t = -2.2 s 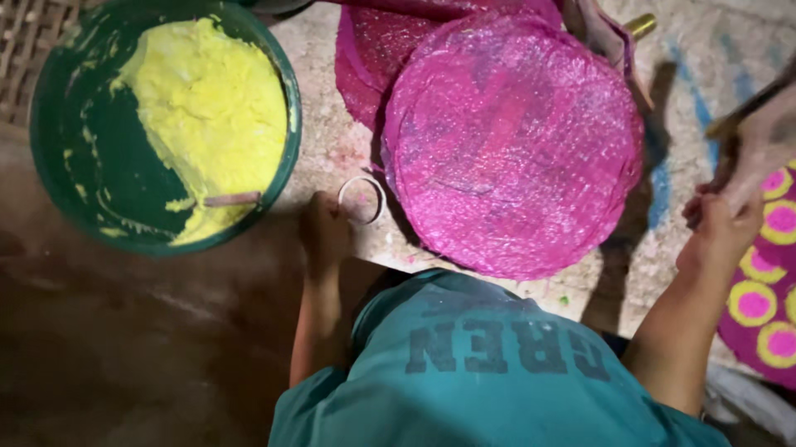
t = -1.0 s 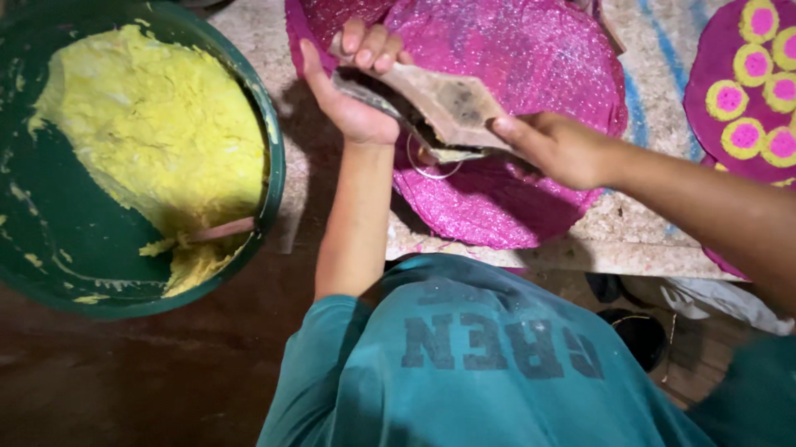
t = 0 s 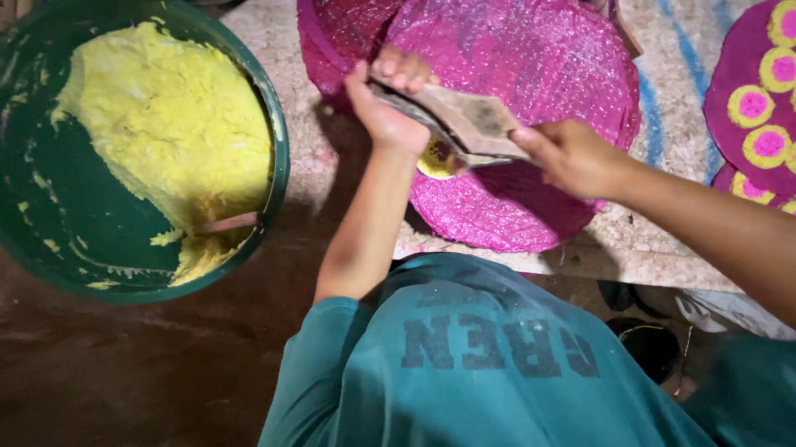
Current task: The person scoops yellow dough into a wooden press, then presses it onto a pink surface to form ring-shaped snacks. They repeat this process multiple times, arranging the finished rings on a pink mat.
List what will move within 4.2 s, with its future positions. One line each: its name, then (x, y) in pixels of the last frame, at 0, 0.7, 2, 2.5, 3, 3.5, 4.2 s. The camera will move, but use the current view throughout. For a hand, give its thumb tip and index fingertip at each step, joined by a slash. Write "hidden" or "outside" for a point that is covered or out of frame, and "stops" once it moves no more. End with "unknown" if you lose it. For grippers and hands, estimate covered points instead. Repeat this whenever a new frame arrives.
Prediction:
wooden dough press with brass nozzle: (463, 124) (725, 160) (15, 129) (51, 117) outside (6, 391) outside
white plastic ring mould: (438, 154) (466, 125) (426, 101) stops
wooden spatula with yellow dough: (221, 225) (221, 225) (221, 225) (221, 225) (221, 225) (221, 225) (201, 246)
left hand: (355, 56)/(384, 72) (476, 161)/(452, 74) outside outside (28, 394)/(45, 372) (2, 353)/(15, 323) outside
right hand: (519, 129)/(532, 166) (720, 237)/(631, 224) (84, 132)/(157, 135) (44, 130)/(99, 101) outside (43, 422)/(32, 372) (179, 260)/(179, 243)

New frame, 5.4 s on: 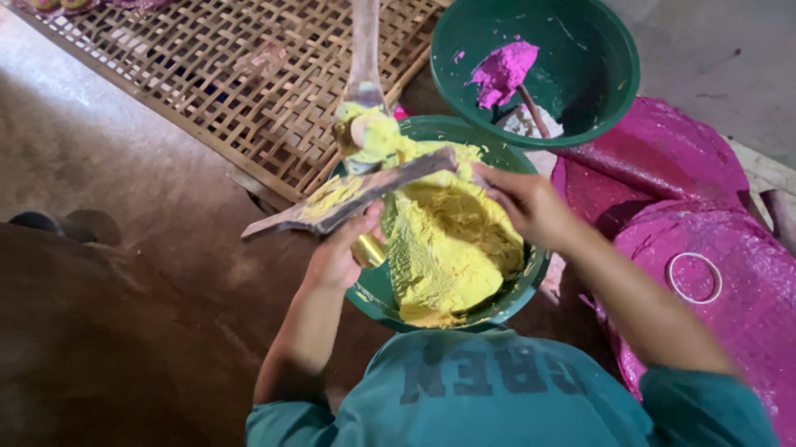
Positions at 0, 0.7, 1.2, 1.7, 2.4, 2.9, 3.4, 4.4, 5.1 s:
wooden dough press with brass nozzle: (354, 174) (364, 146) (376, 154) (318, 178) (308, 208) (293, 218) (293, 216) (289, 211) (297, 213)
wooden spatula with yellow dough: (470, 176) (438, 229) (431, 232) (473, 158) (414, 162) (430, 135) (430, 135) (435, 191) (456, 311)
left hand: (367, 221)/(374, 202) (384, 151)/(345, 124) (390, 167)/(377, 130) (344, 188)/(312, 166) (336, 198)/(281, 182) (323, 212)/(292, 203) (318, 202)/(293, 192) (322, 205)/(294, 192) (333, 207)/(295, 189)
right hand: (485, 191)/(471, 162) (462, 252)/(452, 227) (456, 253)/(444, 229) (507, 209)/(496, 181) (417, 153)/(429, 152) (395, 236)/(377, 194) (395, 241)/(379, 193) (479, 187)/(484, 184) (497, 309)/(465, 304)

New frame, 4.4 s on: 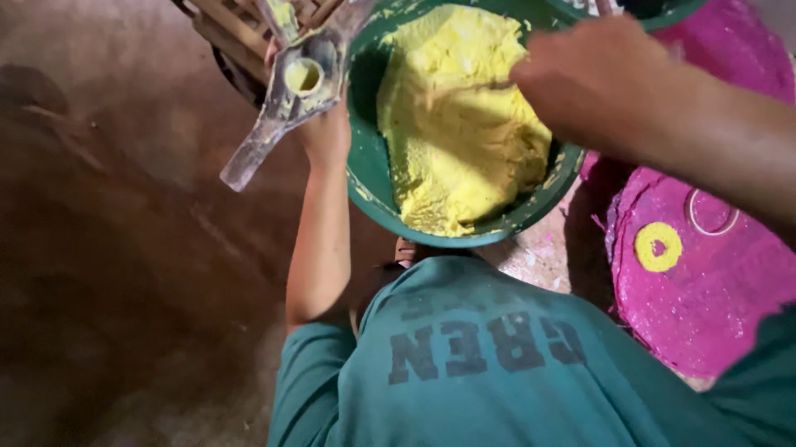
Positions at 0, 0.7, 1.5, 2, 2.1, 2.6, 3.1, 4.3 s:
wooden dough press with brass nozzle: (302, 77) (312, 81) (461, 120) (443, 129) (428, 125) (455, 135) (435, 85) (546, 165)
wooden spatula with yellow dough: (498, 86) (477, 234) (504, 143) (511, 173) (513, 163) (538, 174) (497, 160) hidden
left hand: (344, 79)/(312, 52) (358, 84)/(313, 47) (492, 154)/(492, 98) (455, 166)/(464, 100) (443, 155)/(441, 95) (474, 177)/(486, 125) (462, 117)/(451, 53) (481, 233)/(505, 211)
right hand: (552, 93)/(556, 91) (518, 240)/(483, 228) (536, 158)/(531, 145) (520, 180)/(523, 165) (566, 197)/(558, 183) (511, 192)/(515, 178) (504, 184)/(509, 138) (668, 238)/(718, 135)

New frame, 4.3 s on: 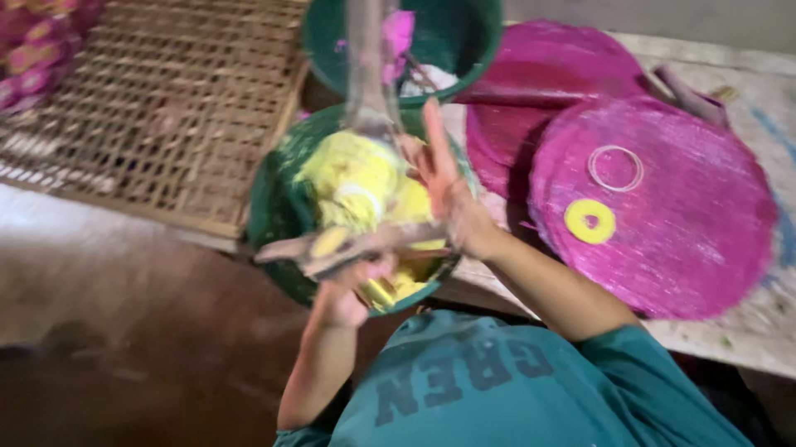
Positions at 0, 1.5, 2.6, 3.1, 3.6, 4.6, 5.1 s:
wooden dough press with brass nozzle: (358, 205) outside outside (695, 217) (649, 189) (654, 173) (733, 144)
white plastic ring mould: (616, 168) (616, 168) (626, 214) (635, 205) (635, 205) (635, 205) (635, 212)
round glossy pink mat: (653, 209) (612, 214) (649, 203) stops
left hand: (369, 275)/(379, 247) (526, 183)/(526, 169) (621, 245)/(623, 225) (606, 154)/(639, 132) (548, 144)/(562, 142) (557, 133)/(577, 131) (619, 255)/(616, 185)
right hand: (439, 203)/(427, 125) outside outside/(792, 244) (761, 236)/(741, 283) (694, 194)/(699, 250) (701, 180)/(708, 210) outside/(722, 189)

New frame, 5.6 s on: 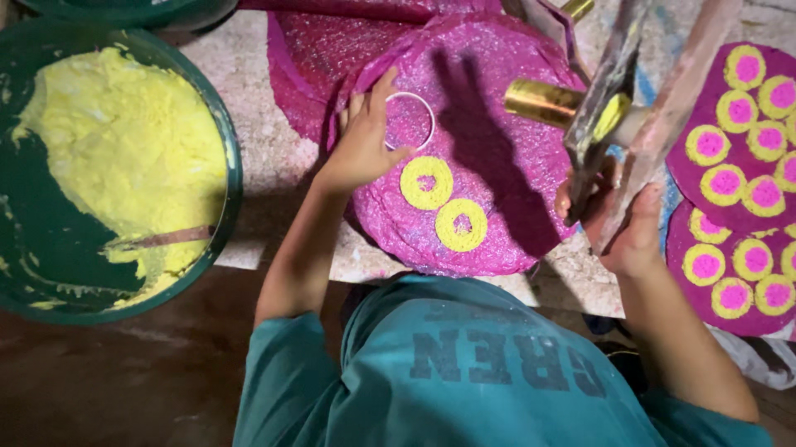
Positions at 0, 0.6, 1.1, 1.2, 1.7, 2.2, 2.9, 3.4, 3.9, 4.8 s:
wooden dough press with brass nozzle: (628, 122) (456, 120) (411, 101) (421, 96) (399, 85) (476, 44) (691, 166) (631, 224) (339, 436) outside
white plastic ring mould: (405, 122) (398, 129) (398, 129) (398, 129) (398, 129) (398, 129) (429, 119) (441, 53) stops
left hand: (415, 147)/(389, 62) (299, 16)/(360, 15) (277, 31)/(311, 51) (294, 28)/(323, 46) (260, 4)/(296, 29) (375, 46)/(383, 16) (430, 161)/(435, 75) (599, 313)/(664, 204) outside/(369, 432) outside
right hand: (664, 191)/(586, 161) (507, 127)/(494, 176) (455, 105)/(482, 143) (466, 98)/(486, 125) (442, 97)/(455, 122) (522, 66)/(534, 86) (696, 232)/(635, 216) (652, 247)/(603, 300) (422, 426)/(409, 350) outside

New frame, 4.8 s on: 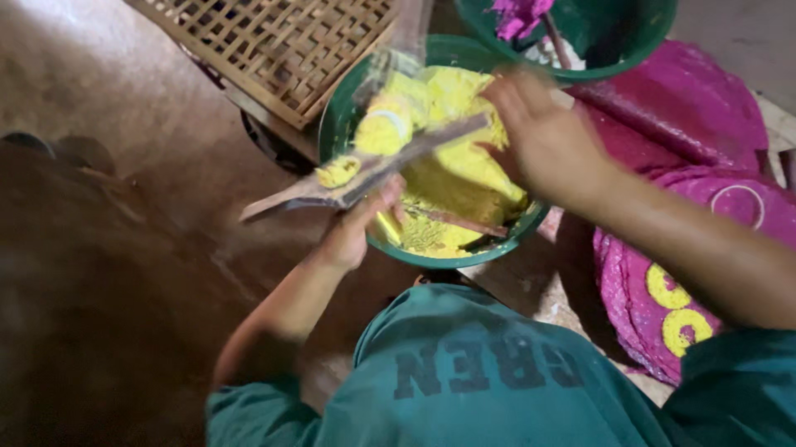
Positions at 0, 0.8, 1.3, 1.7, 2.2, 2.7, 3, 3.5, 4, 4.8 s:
wooden dough press with brass nozzle: (371, 149) (334, 156) (428, 172) (403, 163) (397, 134) (403, 113) (398, 116) (410, 158) (418, 159) (385, 115)
wooden spatula with yellow dough: (460, 222) (452, 211) (496, 174) (493, 174) (505, 141) (493, 134) (485, 166) (475, 178) (470, 180) (448, 175)
left hand: (383, 200)/(390, 180) (370, 164)/(345, 137) (444, 186)/(439, 132) (422, 188)/(424, 134) (429, 142)/(409, 89) (439, 134)/(416, 65) (422, 111)/(379, 58) (424, 185)/(434, 121) (420, 179)/(428, 118) (410, 133)/(386, 77)
right hand: (486, 148)/(480, 104) (479, 214)/(444, 206) (554, 182)/(530, 173) (582, 199)/(549, 167) (565, 172)/(546, 138) (519, 166)/(514, 138) (529, 189)/(512, 168) (541, 201)/(527, 182) (518, 199)/(502, 179) (471, 189)/(463, 163)

